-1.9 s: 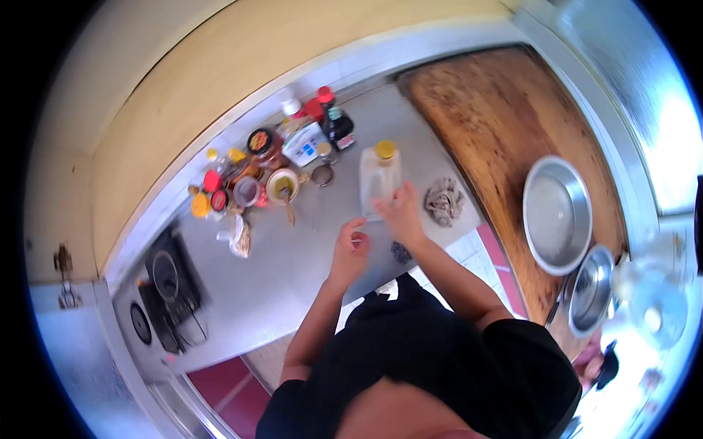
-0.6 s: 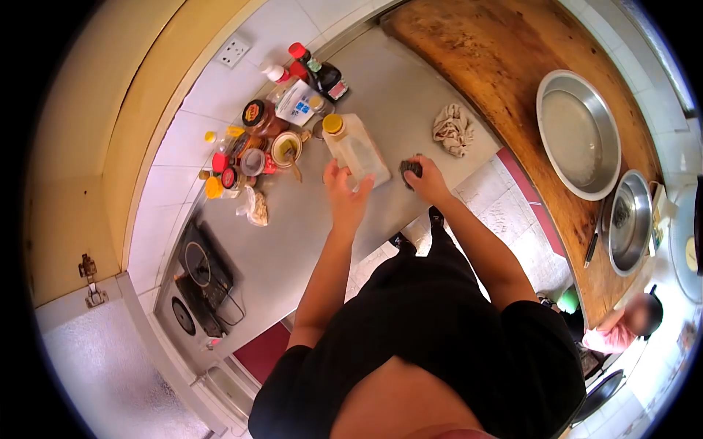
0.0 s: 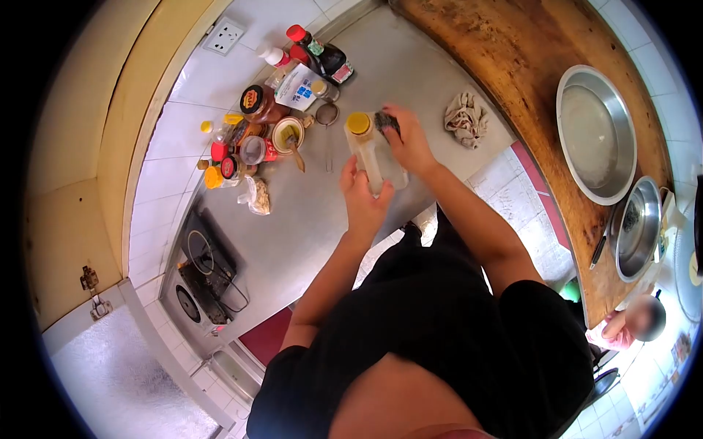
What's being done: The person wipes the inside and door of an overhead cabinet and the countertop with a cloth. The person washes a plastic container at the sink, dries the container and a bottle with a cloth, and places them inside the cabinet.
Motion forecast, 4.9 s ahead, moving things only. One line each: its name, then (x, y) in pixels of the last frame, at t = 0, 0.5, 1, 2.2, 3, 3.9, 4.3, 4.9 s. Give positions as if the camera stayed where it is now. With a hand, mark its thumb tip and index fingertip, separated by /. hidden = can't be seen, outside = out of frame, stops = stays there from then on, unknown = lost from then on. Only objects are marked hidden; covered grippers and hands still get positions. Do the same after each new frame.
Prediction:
translucent plastic jug with yellow cap: (376, 154) (378, 149) (383, 160) (385, 151) (369, 167) (302, 298) (294, 305) (324, 337)
steel wool scrubber: (386, 123) (396, 152) (416, 125) (407, 127) (450, 125) (388, 174) (408, 183) (407, 131)
left hand: (385, 183)/(373, 166) (390, 185)/(374, 168) (367, 179)/(354, 154) (365, 173)/(369, 138) (358, 188)/(352, 171) (305, 324)/(291, 314) (293, 335)/(278, 319) (332, 365)/(316, 358)
right hand: (388, 130)/(387, 112) (401, 164)/(399, 142) (419, 133)/(415, 111) (404, 144)/(388, 117) (449, 128)/(450, 112) (386, 173)/(383, 161) (402, 181)/(401, 168) (402, 126)/(400, 119)

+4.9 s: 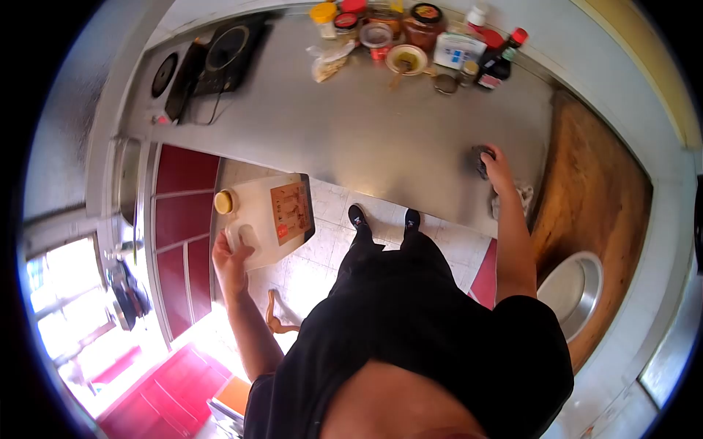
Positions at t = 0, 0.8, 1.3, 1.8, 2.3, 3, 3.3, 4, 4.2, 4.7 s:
translucent plastic jug with yellow cap: (269, 217) (281, 248) (278, 257) (256, 263) (253, 254) (257, 252) (258, 253) (243, 270) (241, 271) (236, 268)
steel wool scrubber: (483, 160) (445, 161) (421, 162) (408, 153) (349, 147) (415, 160) (383, 141) (323, 155) (302, 116) (345, 127)
beige cleaning cloth: (521, 200) (530, 164) (433, 121) (378, 123) (326, 115) (388, 127) (399, 104) (290, 123) (279, 81) (331, 84)
small clear plastic bag of food: (331, 61) (331, 61) (331, 61) (331, 61) (331, 61) (331, 61) (331, 61) (331, 61) (331, 61) (350, 61)
left hand: (249, 247)/(240, 227) (269, 269)/(262, 256) (265, 277)/(259, 265) (248, 282)/(243, 273) (244, 273)/(239, 263) (249, 271)/(244, 263) (248, 273)/(244, 265) (240, 288)/(235, 279) (238, 290)/(232, 281) (232, 284)/(228, 276)
right hand: (483, 154)/(484, 149) (525, 168)/(538, 155) (425, 146)/(430, 118) (396, 130)/(395, 124) (338, 123)/(336, 97) (408, 133)/(409, 112) (390, 117)/(407, 98) (305, 133)/(294, 122) (291, 91)/(284, 78) (338, 102)/(339, 84)

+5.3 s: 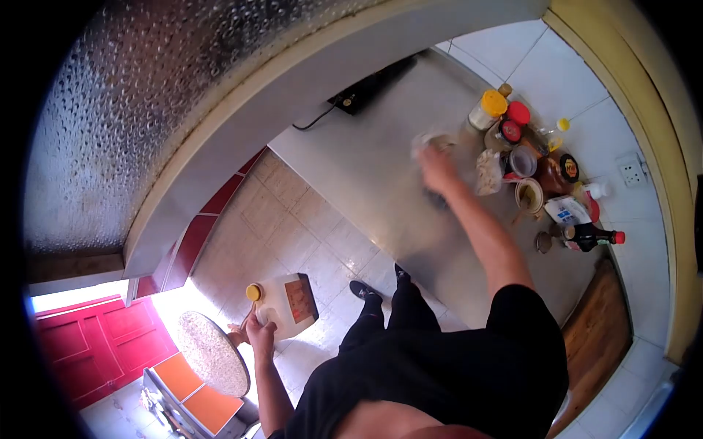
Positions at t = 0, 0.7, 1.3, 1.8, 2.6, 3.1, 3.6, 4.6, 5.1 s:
translucent plastic jug with yellow cap: (285, 305) (282, 317) (270, 305) (261, 315) (205, 320) (141, 234) (120, 160) (157, 106) (168, 111)
steel wool scrubber: (436, 196) (422, 129) (482, 338) (395, 284) (304, 218) (260, 144) (211, 83) (201, 88) (201, 88)
beige cleaning cloth: (433, 148) (396, 94) (479, 308) (416, 258) (260, 238) (217, 161) (175, 81) (159, 69) (162, 79)
left hand: (274, 324)/(267, 306) (275, 336)/(268, 325) (257, 320)/(254, 309) (250, 326)/(245, 316) (204, 332)/(199, 326) (140, 254)/(137, 247) (116, 177)/(116, 172) (158, 108)/(158, 109) (171, 109)/(171, 113)
right hand: (428, 167)/(420, 150) (407, 107)/(391, 96) (490, 325)/(492, 307) (405, 265)/(410, 250) (273, 215)/(272, 221) (232, 143)/(228, 151) (187, 76)/(192, 72) (167, 65)/(175, 61) (170, 78)/(175, 75)

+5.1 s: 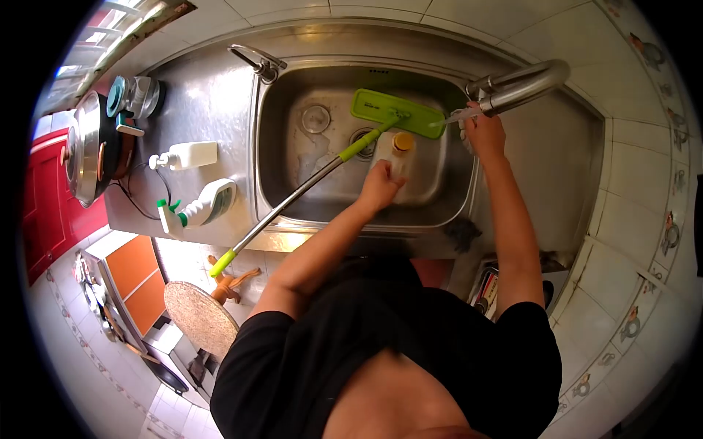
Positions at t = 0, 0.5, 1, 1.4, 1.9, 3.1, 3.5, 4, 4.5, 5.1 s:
translucent plastic jug with yellow cap: (393, 156) (401, 139) (398, 139) (404, 140) (410, 142) (393, 157) (399, 168) (399, 180) (400, 183) (404, 188)
steel wool scrubber: (462, 234) (462, 234) (462, 234) (462, 234) (462, 234) (414, 152) (417, 152) (396, 181) (393, 182) (415, 159)
beige cleaning cloth: (467, 121) (432, 126) (433, 142) (479, 170) stops
left hand: (405, 179)/(394, 172) (412, 152)/(401, 147) (412, 151)/(400, 146) (416, 154)/(403, 150) (416, 156)/(403, 151) (412, 172)/(398, 167) (412, 190)/(407, 186) (409, 211)/(408, 208) stops
right hand: (465, 115)/(471, 114) (425, 132)/(427, 115) (422, 110)/(426, 110) (482, 149)/(492, 144) (462, 94)/(470, 93) (417, 151)/(417, 135) (415, 161)/(411, 155) (395, 183)/(386, 176) (389, 180)/(380, 172) (407, 157)/(406, 154)

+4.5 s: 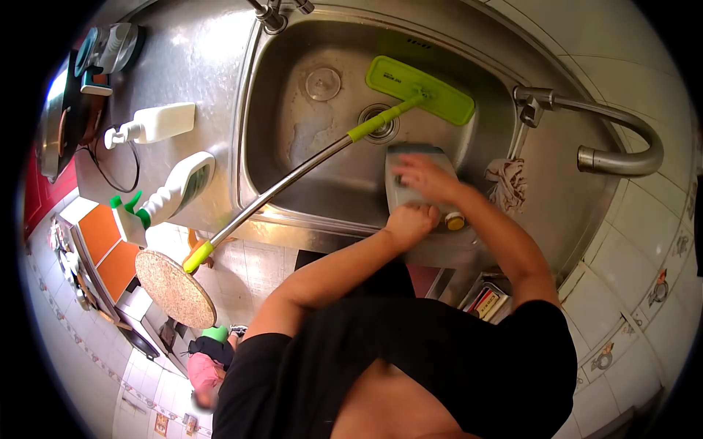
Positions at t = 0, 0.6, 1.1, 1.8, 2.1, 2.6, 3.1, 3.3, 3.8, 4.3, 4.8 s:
translucent plastic jug with yellow cap: (418, 183) (422, 190) (408, 170) (402, 165) (382, 166) (376, 179) (370, 190) (370, 190) (373, 186) (372, 184) (369, 189)
steel wool scrubber: (406, 176) (434, 152) (424, 168) (462, 135) (417, 187) (413, 187) (414, 179) (415, 177) (421, 181) (410, 185) (412, 181)
left hand: (425, 221)/(425, 216) (422, 222)/(420, 218) (420, 199)/(411, 188) (416, 189)/(400, 182) (405, 185)/(392, 179) (417, 201)/(404, 177) (419, 212)/(410, 203) (419, 209)/(412, 203) (420, 205)/(409, 195) (418, 203)/(411, 197) (420, 210)/(410, 201)
right hand: (403, 174)/(394, 162) (427, 149)/(425, 144) (425, 171)/(423, 165) (451, 139)/(454, 133) (406, 175)/(414, 166) (385, 167)/(389, 168) (391, 164)/(392, 159) (393, 162)/(392, 155) (404, 156)/(397, 159) (389, 169)/(392, 158) (391, 169)/(386, 153)

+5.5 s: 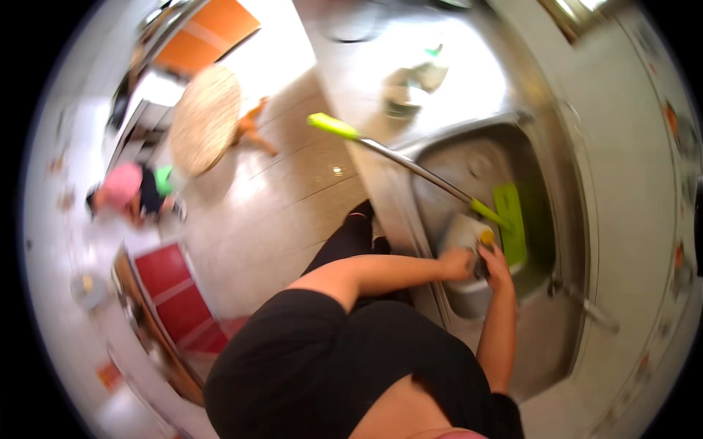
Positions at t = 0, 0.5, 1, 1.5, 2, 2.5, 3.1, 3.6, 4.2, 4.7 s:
translucent plastic jug with yellow cap: (465, 239) (476, 236) (477, 241) (480, 253) (495, 261) (505, 270) (502, 262) (528, 261) (532, 269) (520, 269)
steel wool scrubber: (481, 266) (476, 261) (483, 260) (487, 272) (487, 272) (498, 279) (503, 279) (517, 275) (555, 295) (545, 286)
green flat mop with metal handle: (483, 210) (483, 210) (483, 210) (483, 210) (483, 210) (483, 210) (477, 203) (477, 185) (485, 197) (485, 197)
left hand: (471, 273)/(466, 265) (468, 270)/(465, 263) (470, 273)/(466, 263) (477, 245)/(477, 234) (489, 245)/(500, 250) (500, 255)/(511, 256) (451, 194)/(468, 192) (443, 183)/(460, 173) (516, 253)/(534, 249) (532, 256)/(545, 259)
right hand: (481, 247)/(482, 237) (478, 244)/(484, 233) (486, 247)/(486, 239) (486, 261)/(489, 255) (482, 274)/(492, 271) (494, 283)/(503, 280) (499, 281)/(509, 279) (517, 271)/(523, 277) (553, 293)/(568, 296) (539, 288)/(552, 290)

